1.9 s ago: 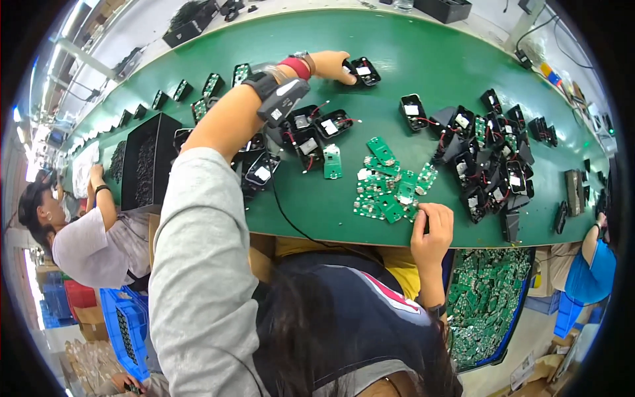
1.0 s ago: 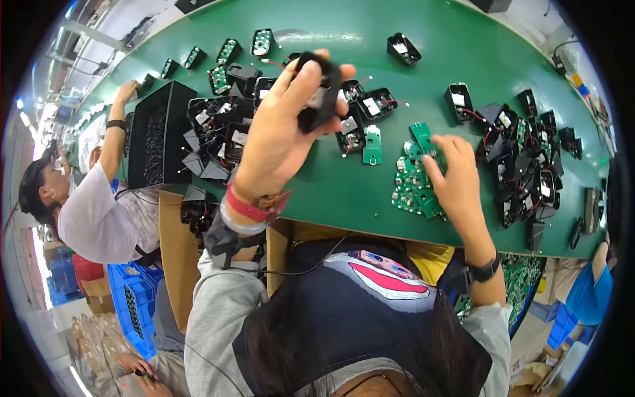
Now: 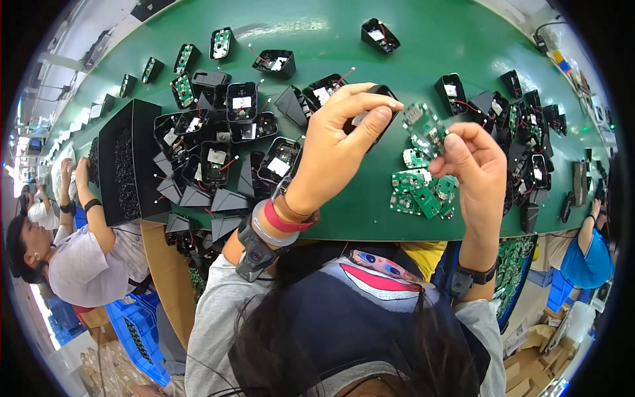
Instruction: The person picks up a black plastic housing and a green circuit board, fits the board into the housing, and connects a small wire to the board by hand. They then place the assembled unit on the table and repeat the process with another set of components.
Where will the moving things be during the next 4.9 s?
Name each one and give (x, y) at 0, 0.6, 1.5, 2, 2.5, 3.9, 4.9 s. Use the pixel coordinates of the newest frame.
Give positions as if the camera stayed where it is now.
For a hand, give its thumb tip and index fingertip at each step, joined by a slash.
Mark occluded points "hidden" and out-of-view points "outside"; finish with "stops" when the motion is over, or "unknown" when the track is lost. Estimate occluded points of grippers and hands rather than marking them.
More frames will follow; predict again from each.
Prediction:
black plastic housing: (373, 114) (419, 129) (426, 122) (419, 165) (420, 158) (439, 161) (427, 150)
green circuit board: (426, 129) (430, 148) (414, 126) (422, 168) (428, 156) (449, 161) (430, 150)
left hand: (387, 112)/(390, 105) (411, 140)/(415, 126) (409, 141)/(407, 95) (422, 171)/(431, 131) (423, 185)/(431, 134) (433, 199)/(450, 125) (419, 163)/(426, 110)
right hand: (447, 136)/(438, 132) (450, 151)/(442, 149) (426, 146)/(423, 157) (419, 146)/(418, 129) (435, 166)/(436, 154) (439, 172)/(447, 134) (424, 146)/(428, 117)

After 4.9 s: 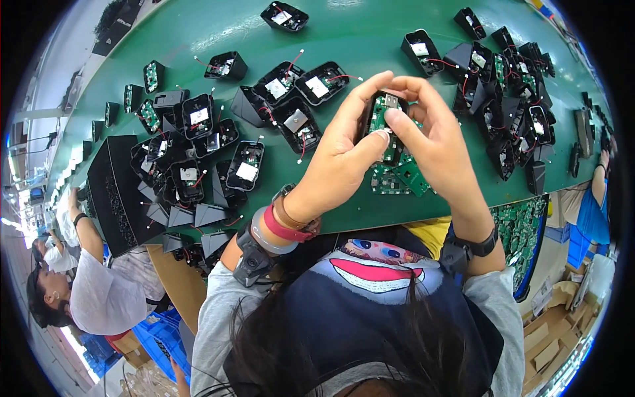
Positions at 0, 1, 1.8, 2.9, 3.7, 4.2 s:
black plastic housing: (383, 125) (205, 20) hidden (202, 40) stops
green circuit board: (384, 124) hidden hidden (188, 47) stops
black plastic housing: (284, 17) (284, 17) (329, 25) (351, 100) (358, 105) (381, 121)
green circuit board: hidden hidden hidden (389, 93) (391, 92) (406, 132)
left hand: (387, 138)/(385, 76) (215, 33)/(228, 14) (339, 64)/(329, 8) (369, 96)/(378, 84) (383, 121)/(385, 103) (373, 111)/(392, 81)
right hand: (392, 118)/(393, 83) (428, 187)/(421, 162) (453, 150)/(451, 131) (428, 100)/(412, 81) (427, 97)/(414, 83) (429, 102)/(415, 100)

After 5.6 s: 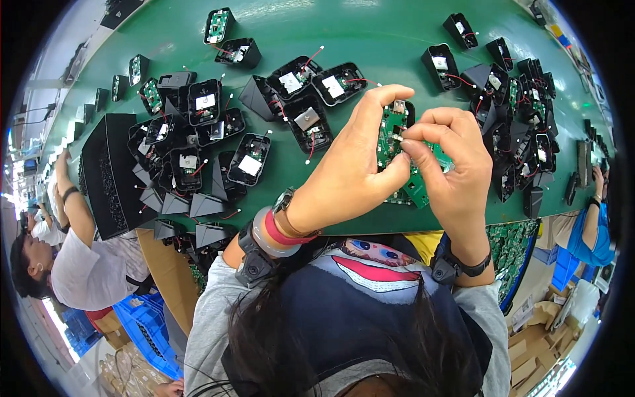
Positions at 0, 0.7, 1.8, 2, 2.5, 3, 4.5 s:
black plastic housing: (397, 129) (395, 132) (401, 121) (400, 131) (399, 123) (395, 125) (410, 138)
green circuit board: (393, 134) (394, 134) hidden hidden (398, 127) (393, 127) (425, 145)
left hand: (403, 161)/(405, 93) (394, 154)/(394, 88) (404, 151)/(417, 105) (403, 152)/(404, 99) (402, 150)/(405, 99) (399, 144)/(399, 91) (422, 169)/(434, 122)
right hand: (411, 144)/(413, 133) (407, 138)/(413, 132) (414, 139)/(418, 118) (403, 137)/(406, 109) (387, 148)/(393, 124) (393, 148)/(401, 101) (433, 158)/(451, 125)

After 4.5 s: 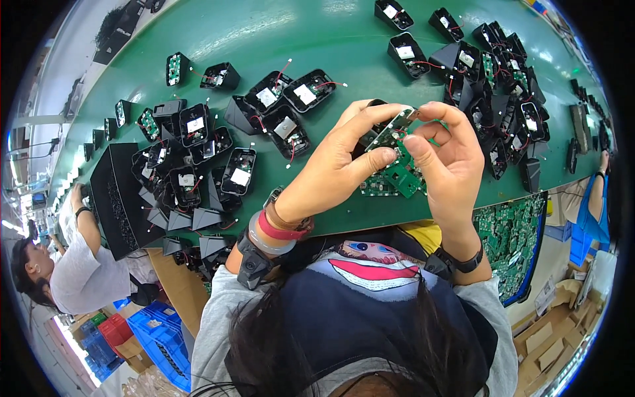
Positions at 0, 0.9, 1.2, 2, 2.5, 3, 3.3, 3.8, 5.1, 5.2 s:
black plastic housing: (375, 127) (375, 127) (378, 132) (369, 120) (272, 16) (264, 19) (256, 22) (240, 30) stops
green circuit board: (391, 131) (377, 124) (381, 130) (369, 119) (273, 13) (264, 17) (257, 21) (239, 29) stops
black plastic housing: (393, 14) (393, 14) (393, 14) (393, 14) (393, 14) (393, 14) (397, 22) (287, 78) (328, 88) (332, 89)
left hand: (395, 156)/(399, 108) (378, 146)/(380, 88) (380, 148)/(386, 89) (374, 138)/(363, 85) (288, 19)/(290, 0) (344, 4)/outside (359, 25)/(362, 15) (273, 46)/(298, 39) (358, 97)/(367, 89) (366, 102)/(371, 94)
right hand: (403, 142)/(417, 107) (386, 116)/(391, 92) (393, 121)/(384, 98) (380, 133)/(383, 94) (454, 157)/(452, 148) (447, 167)/(446, 161) (449, 162)/(448, 155) (441, 157)/(437, 147) (389, 85)/(381, 75) (391, 85)/(383, 77)

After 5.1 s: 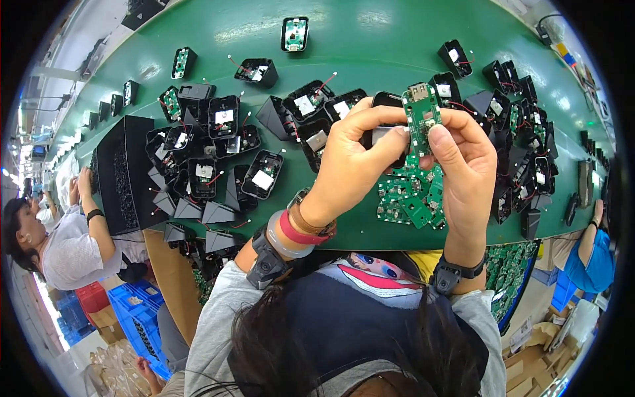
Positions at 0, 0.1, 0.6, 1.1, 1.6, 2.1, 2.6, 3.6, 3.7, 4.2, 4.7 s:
black plastic housing: (388, 124) (390, 126) (399, 125) (422, 156) (413, 153) (408, 154) (411, 156) (406, 158) stops
green circuit board: (422, 119) (424, 119) (426, 141) (416, 156) (410, 143) (423, 147) (424, 150) (415, 149) (414, 150) (415, 147) (420, 146)
left hand: (400, 130)/(409, 124) (407, 137)/(412, 129) (404, 146)/(414, 131) (418, 157)/(415, 100) (416, 190)/(414, 115) (425, 187)/(425, 113) (419, 183)/(427, 113) (405, 171)/(424, 115) (404, 171)/(423, 117) (417, 181)/(419, 114) (429, 188)/(420, 107)
right hand: (435, 129)/(427, 116) (436, 130)/(429, 119) (450, 129)/(440, 115) (426, 127)/(415, 107) (413, 169)/(405, 154) (435, 155)/(433, 144) (438, 151)/(476, 115) (424, 154)/(435, 134) (424, 155)/(430, 132) (429, 151)/(438, 122) (435, 158)/(436, 147)

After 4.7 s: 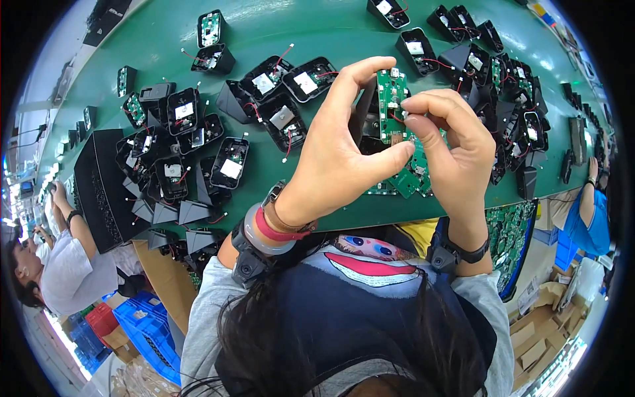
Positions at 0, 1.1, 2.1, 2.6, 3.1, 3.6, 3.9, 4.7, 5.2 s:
black plastic housing: (371, 117) (374, 120) (378, 123) (378, 128) (379, 119) (379, 127) (391, 122) (396, 129) (387, 120)
green circuit board: (393, 106) (387, 106) (394, 113) (391, 109) (396, 113) (393, 147) (407, 137) (396, 129) (386, 120)
left hand: (409, 152)/(386, 63) (382, 129)/(407, 77) (376, 133)/(413, 89) (376, 128)/(408, 80) (403, 132)/(391, 61) (378, 92)/(403, 84) (401, 133)/(402, 81) (391, 139)/(402, 83) (384, 132)/(395, 78)
right hand: (412, 119)/(411, 106) (404, 124)/(407, 117) (412, 125)/(419, 119) (393, 121)/(398, 112) (408, 117)/(409, 101) (399, 134)/(387, 109) (402, 119)/(392, 69) (412, 138)/(406, 108) (399, 144)/(395, 107)

